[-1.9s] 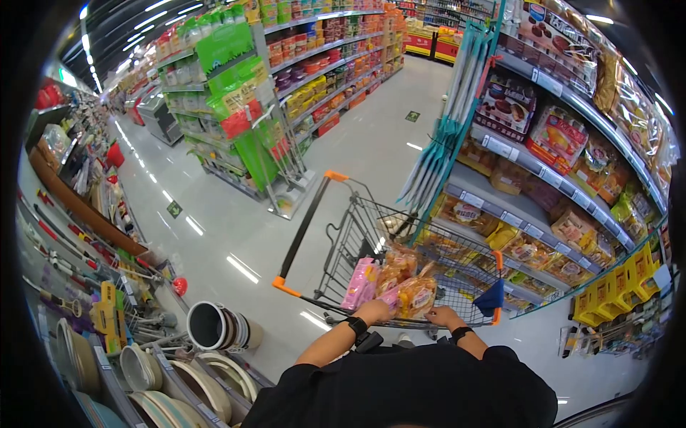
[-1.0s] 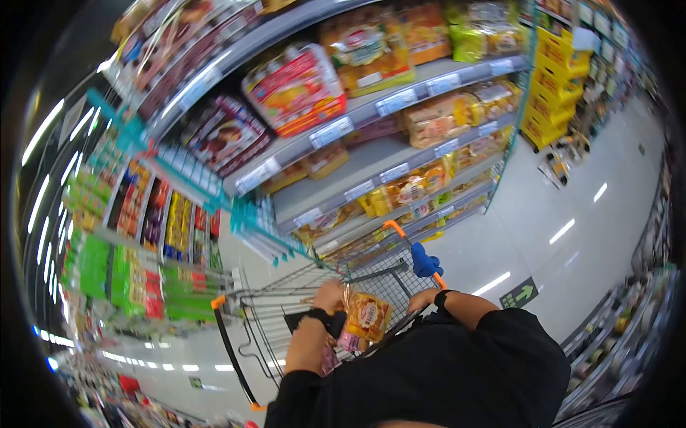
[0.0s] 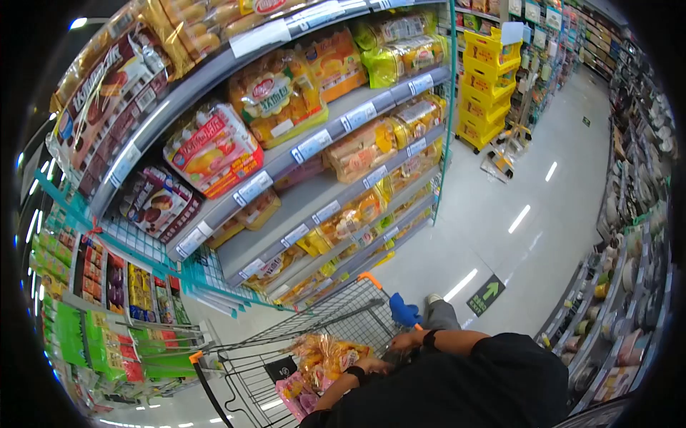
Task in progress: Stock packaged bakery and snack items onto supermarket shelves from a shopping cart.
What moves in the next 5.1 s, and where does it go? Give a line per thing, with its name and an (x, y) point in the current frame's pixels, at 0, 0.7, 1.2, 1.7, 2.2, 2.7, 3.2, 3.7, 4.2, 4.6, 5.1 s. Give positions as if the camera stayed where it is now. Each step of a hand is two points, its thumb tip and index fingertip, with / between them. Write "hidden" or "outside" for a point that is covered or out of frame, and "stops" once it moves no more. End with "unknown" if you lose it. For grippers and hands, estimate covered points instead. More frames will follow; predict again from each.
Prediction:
peach-colored bread pack with yellow end: (362, 148) (362, 148) (366, 146) (361, 172) (339, 246) (317, 321) (328, 350) (333, 354) stops
left hand: (391, 364)/(386, 371) (345, 185)/(335, 190) (358, 153)/(347, 167) (363, 198)/(329, 180) (338, 301)/(303, 284) (300, 346)/(279, 340) (307, 368)/(300, 365) (320, 368)/(302, 373) (357, 306)/(329, 289) (342, 194)/(316, 198) (337, 157)/(331, 159)
right hand: (388, 351)/(391, 351) (398, 136)/(400, 117) (395, 142)/(392, 122) (394, 177)/(394, 155) (359, 241)/(354, 222) (323, 313)/(327, 309) (322, 339)/(327, 336) (329, 342)/(329, 332) (358, 232)/(353, 222) (376, 127)/(381, 116) (368, 118)/(369, 110)

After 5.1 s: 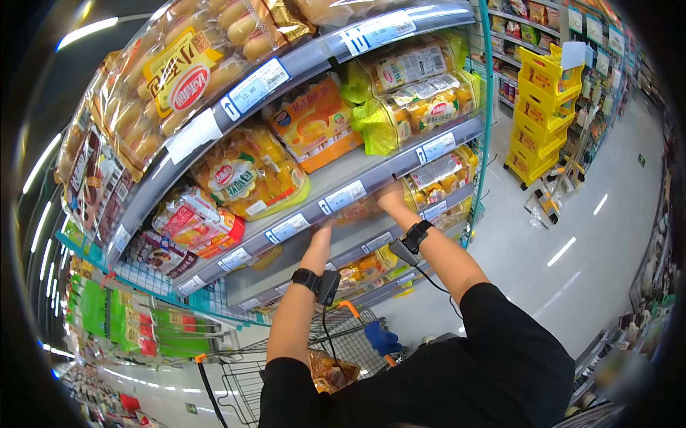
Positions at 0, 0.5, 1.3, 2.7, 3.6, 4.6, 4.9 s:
peach-colored sliced bread pack: (356, 210) (354, 222) (301, 339) (315, 355) stops
left hand: (333, 219)/(331, 217) (346, 246)/(324, 232) (281, 367)/(263, 355) (305, 399)/(308, 393) (312, 409)/(318, 404) (314, 388)/(318, 391) (355, 289)/(361, 295)
right hand: (370, 181)/(375, 168) (378, 219)/(381, 205) (306, 330)/(303, 328) (314, 373)/(319, 366) (352, 370)/(354, 370) (346, 370)/(349, 370) (385, 292)/(379, 288)

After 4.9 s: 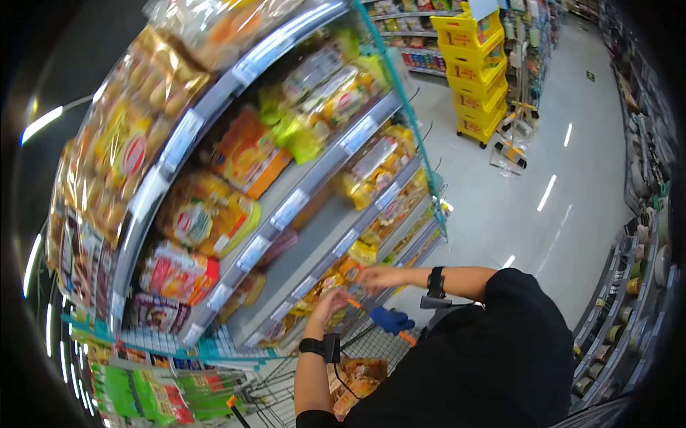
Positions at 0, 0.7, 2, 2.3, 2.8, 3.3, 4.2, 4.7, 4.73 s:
yellow bag of small cakes: (378, 166) (376, 165) (373, 366) (322, 404) (336, 385) (340, 389) (331, 392) stops
left hand: (337, 291)/(345, 295) (356, 185)/(357, 182) (357, 420)/(325, 409) outside (315, 425)/(285, 415) (315, 416)/(301, 411) outside outside outside
right hand: (365, 285)/(359, 283) (408, 157)/(413, 145) (401, 369)/(391, 356) (341, 414)/(332, 405) (338, 386)/(341, 389) (331, 387)/(334, 390) (355, 416)/(361, 407) (364, 401)/(370, 389) (367, 398)/(374, 386)

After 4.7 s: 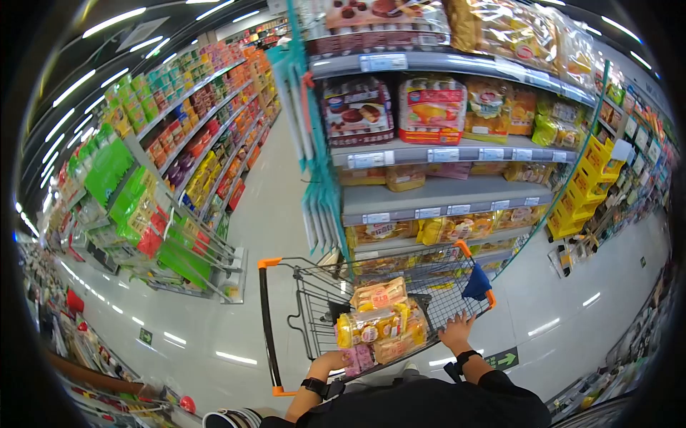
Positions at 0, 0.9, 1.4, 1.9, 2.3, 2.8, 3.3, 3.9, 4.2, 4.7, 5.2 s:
clear bag of brown bread: (405, 178) (405, 178) (405, 178) (410, 184) (415, 190) (432, 205) (434, 298) (351, 350) (342, 360) (351, 363) (422, 312)
left hand: (354, 362)/(348, 357) (411, 353)/(404, 353) (405, 236)/(411, 239) (402, 178)/(392, 170) (410, 183)/(399, 173) (427, 219)/(406, 191) (417, 336)/(410, 296) (337, 372)/(318, 337) (328, 376)/(315, 338) (331, 376)/(327, 338) (403, 331)/(400, 293)
right hand: (441, 331)/(450, 323) (451, 332)/(455, 326) (446, 248)/(441, 240) (427, 167)/(428, 163) (426, 178)/(426, 170) (439, 211)/(445, 191) (452, 309)/(451, 293) (367, 348)/(359, 340) (356, 358)/(348, 349) (363, 360)/(359, 351) (437, 318)/(439, 302)

